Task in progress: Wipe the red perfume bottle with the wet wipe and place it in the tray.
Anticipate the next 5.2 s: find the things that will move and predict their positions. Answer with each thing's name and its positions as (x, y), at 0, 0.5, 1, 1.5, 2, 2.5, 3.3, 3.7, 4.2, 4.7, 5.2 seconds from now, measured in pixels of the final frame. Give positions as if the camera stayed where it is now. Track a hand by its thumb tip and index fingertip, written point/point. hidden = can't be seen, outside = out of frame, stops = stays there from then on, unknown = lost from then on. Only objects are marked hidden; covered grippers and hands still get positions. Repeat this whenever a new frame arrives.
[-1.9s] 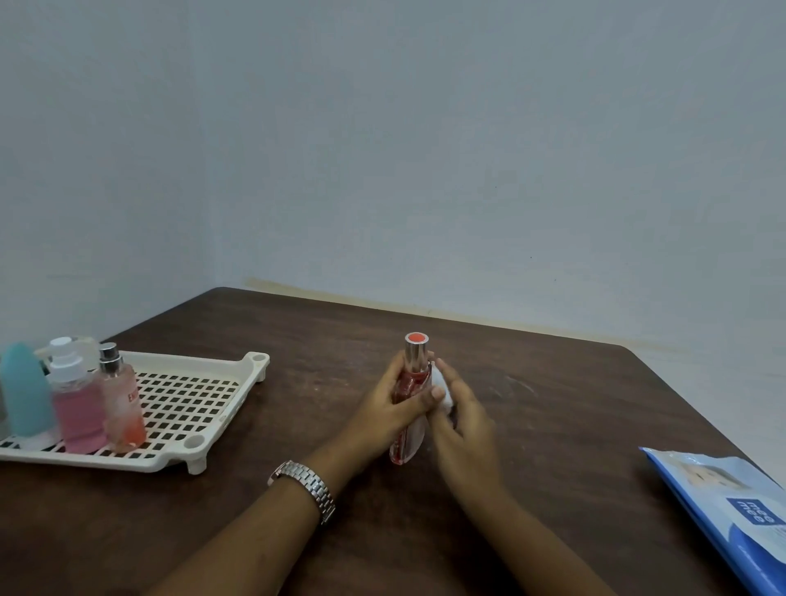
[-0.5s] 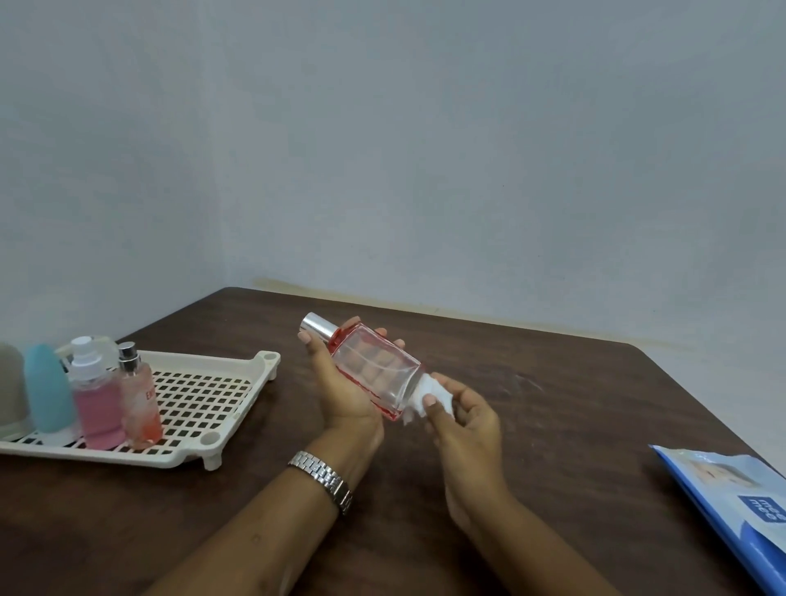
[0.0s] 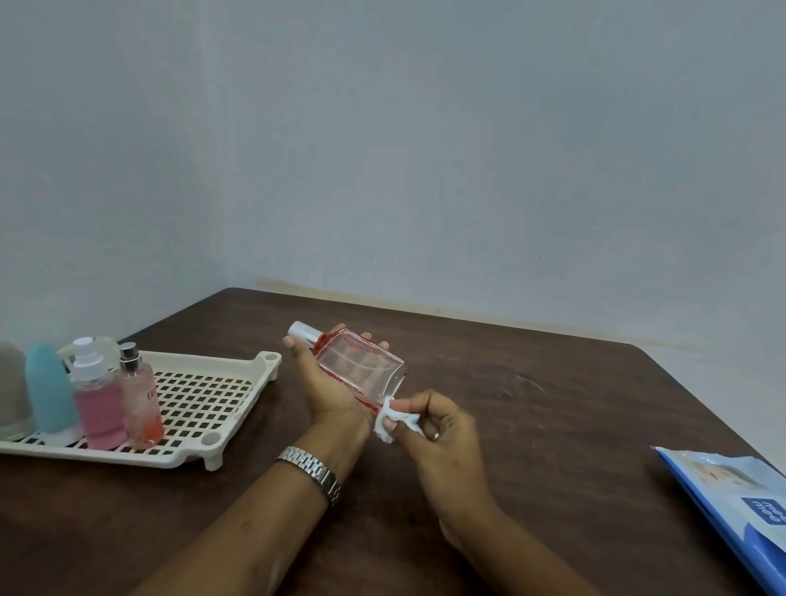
red glass perfume bottle with silver cap: (355, 364) (379, 373) (381, 369) (410, 390) (422, 403) (389, 377) (364, 362) (410, 389) (420, 398) (438, 402) (442, 402)
white wet wipe: (394, 419) (435, 402) (430, 405) (454, 381) (465, 379) (444, 410) (415, 414) (442, 389) (455, 383) (471, 382) (485, 378)
left hand: (292, 331)/(358, 329) (319, 332)/(382, 332) (343, 320)/(387, 328) (400, 342)/(436, 349) (416, 356)/(449, 360) (374, 334)/(400, 333) (332, 310)/(364, 327) (394, 332)/(413, 334) (398, 345)/(423, 351) (431, 365)/(443, 348) (488, 421)/(413, 321)
right hand: (385, 422)/(389, 414) (425, 401)/(432, 394) (418, 401)/(423, 392) (455, 380)/(443, 365) (459, 375)/(447, 366) (443, 392)/(430, 390) (395, 413)/(388, 395) (422, 383)/(419, 372) (439, 373)/(429, 365) (449, 377)/(449, 372) (458, 378)/(459, 375)

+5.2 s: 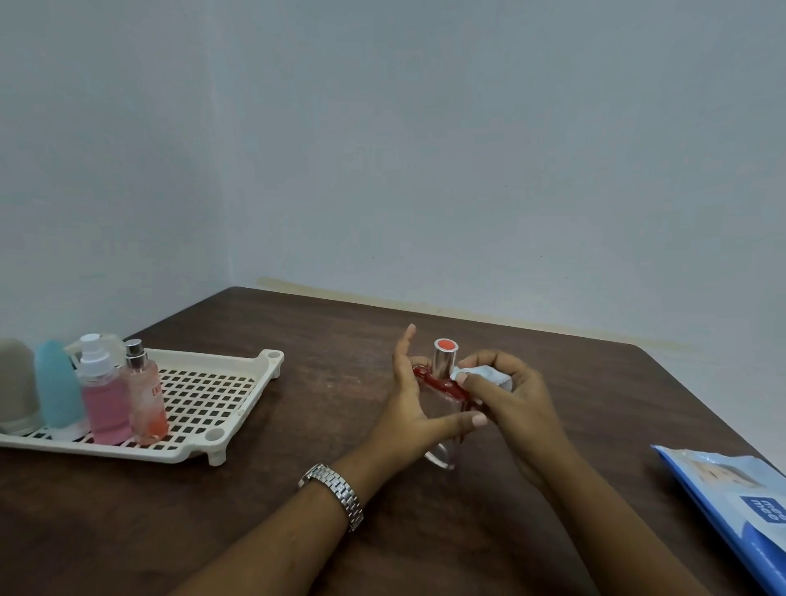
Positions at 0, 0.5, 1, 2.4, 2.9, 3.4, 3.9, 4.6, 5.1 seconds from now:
red glass perfume bottle with silver cap: (442, 399) (432, 412) (428, 420) (429, 422) (410, 395) (387, 370) (370, 364) (380, 361) (378, 367)
white wet wipe: (485, 376) (479, 380) (475, 378) (466, 385) (462, 375) (451, 386) (421, 398) (432, 404) (426, 403)
left hand: (488, 419)/(414, 320) (453, 439)/(470, 372) (425, 444)/(466, 392) (439, 418)/(462, 394) (409, 364)/(449, 349) (376, 343)/(404, 328) (355, 334)/(374, 328) (354, 314)/(372, 321) (362, 315)/(371, 327)
right hand: (459, 376)/(459, 373) (458, 375)/(445, 364) (468, 374)/(447, 362) (461, 380)/(448, 362) (446, 375)/(438, 361) (446, 379)/(434, 366) (410, 397)/(408, 382) (424, 391)/(424, 388) (412, 394)/(398, 381)

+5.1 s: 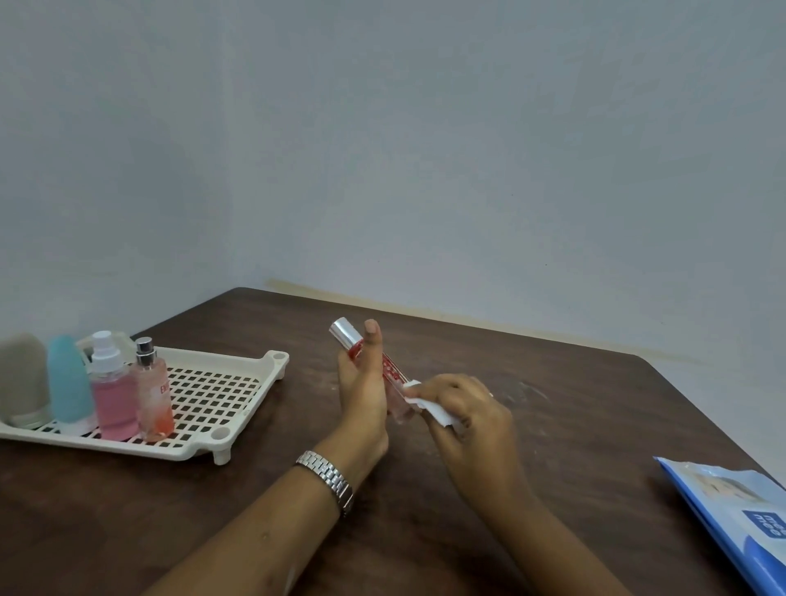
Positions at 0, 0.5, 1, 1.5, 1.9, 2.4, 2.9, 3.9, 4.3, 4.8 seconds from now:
red glass perfume bottle with silver cap: (383, 371) (417, 396) (402, 369) (408, 378) (405, 389) (418, 401) (395, 380) (366, 363) (419, 382) (419, 391)
white wet wipe: (431, 408) (447, 395) (459, 385) (440, 374) (427, 354) (423, 387) (428, 389) (400, 415) (463, 377) (465, 383)
left hand: (369, 319)/(377, 332) (404, 328)/(424, 353) (394, 325)/(394, 341) (367, 318)/(425, 323) (379, 321)/(444, 348) (409, 321)/(460, 360) (341, 311)/(422, 335) (311, 312)/(370, 325) (394, 322)/(439, 328) (461, 381)/(413, 312)
right hand: (417, 398)/(403, 385) (430, 391)/(418, 373) (441, 388)/(437, 365) (439, 394)/(434, 349) (412, 399)/(422, 337) (436, 383)/(418, 348) (436, 391)/(419, 361) (401, 412)/(403, 397) (461, 386)/(461, 370) (447, 377)/(442, 343)

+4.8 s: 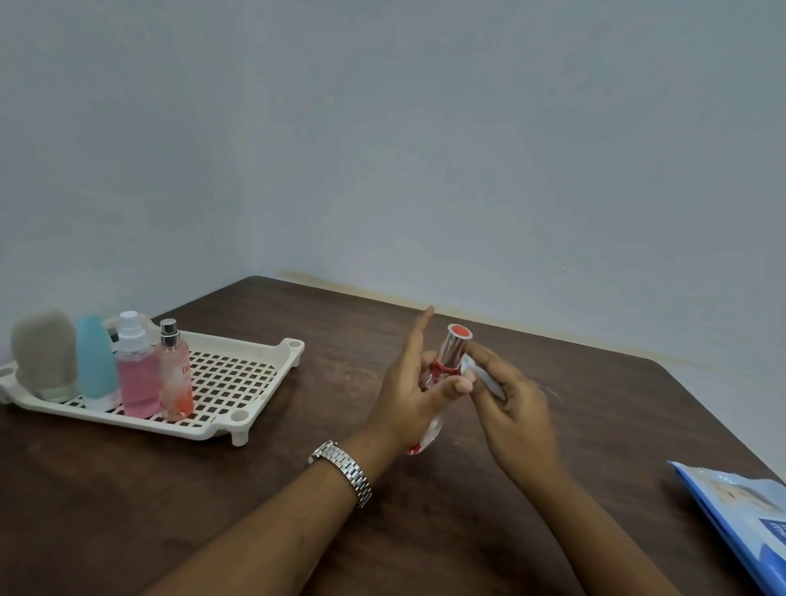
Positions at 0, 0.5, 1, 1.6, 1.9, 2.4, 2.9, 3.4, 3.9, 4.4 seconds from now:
red glass perfume bottle with silver cap: (436, 383) (439, 379) (440, 377) (443, 373) (426, 363) (438, 376) (445, 384) (459, 421) (459, 408) (465, 413)
white wet wipe: (483, 377) (483, 387) (453, 384) (498, 380) (467, 392) (476, 365) (491, 377) (490, 402) (475, 388) hidden
left hand: (481, 374)/(431, 305) (487, 392)/(419, 299) (484, 397)/(414, 298) (493, 396)/(419, 296) (468, 379)/(397, 290) (466, 380)/(428, 308) (479, 393)/(437, 306) (498, 432)/(468, 329) (477, 402)/(456, 309) (499, 434)/(472, 323)
right hand: (464, 371)/(461, 337) (454, 387)/(476, 350) (458, 386)/(439, 365) (481, 369)/(475, 366) (476, 374)/(456, 368) (462, 378)/(458, 343) (476, 377)/(473, 361) (462, 384)/(470, 414) (464, 379)/(461, 395) (491, 363)/(485, 408)

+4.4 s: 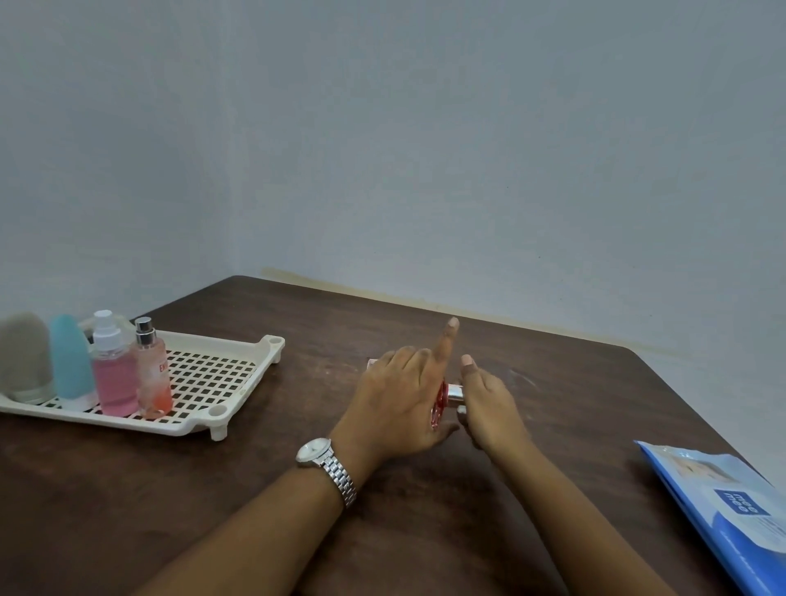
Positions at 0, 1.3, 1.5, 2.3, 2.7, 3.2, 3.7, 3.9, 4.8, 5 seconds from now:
red glass perfume bottle with silver cap: (438, 401) (425, 371) (410, 363) (374, 365) (273, 342) (228, 342) (216, 359) (215, 359) (207, 355) (205, 354)
white wet wipe: hidden (485, 362) (467, 370) (388, 404) (294, 370) (248, 353) (234, 374) (235, 374) (238, 322) (236, 328)
left hand: (472, 419)/(444, 314) (471, 398)/(393, 301) (454, 384)/(381, 300) (416, 363)/(354, 299) (311, 321)/(278, 285) (154, 382)/(155, 373) (162, 389)/(171, 377) (163, 367)/(169, 348) (186, 350)/(186, 333) (186, 352)/(185, 332)
right hand: (464, 352)/(458, 395) (461, 350)/(461, 343) (449, 360)/(445, 359) (349, 430)/(359, 372) (242, 390)/(266, 331) (182, 374)/(230, 327) (172, 401)/(217, 355) (170, 403)/(217, 348) (195, 316)/(193, 310) (188, 326)/(191, 314)

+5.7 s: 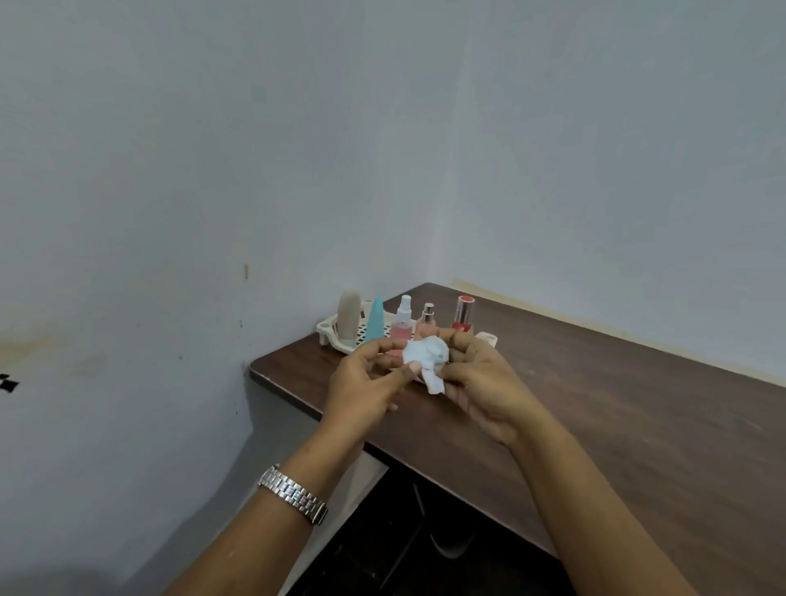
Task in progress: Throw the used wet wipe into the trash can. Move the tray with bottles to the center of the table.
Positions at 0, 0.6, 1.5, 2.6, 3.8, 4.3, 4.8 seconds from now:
white wet wipe: (426, 359) (601, 450) hidden outside hidden hidden hidden
left hand: (418, 362)/(409, 340) (594, 463)/(590, 454) unknown
right hand: (431, 372)/(417, 340) (602, 475)/(599, 438) unknown

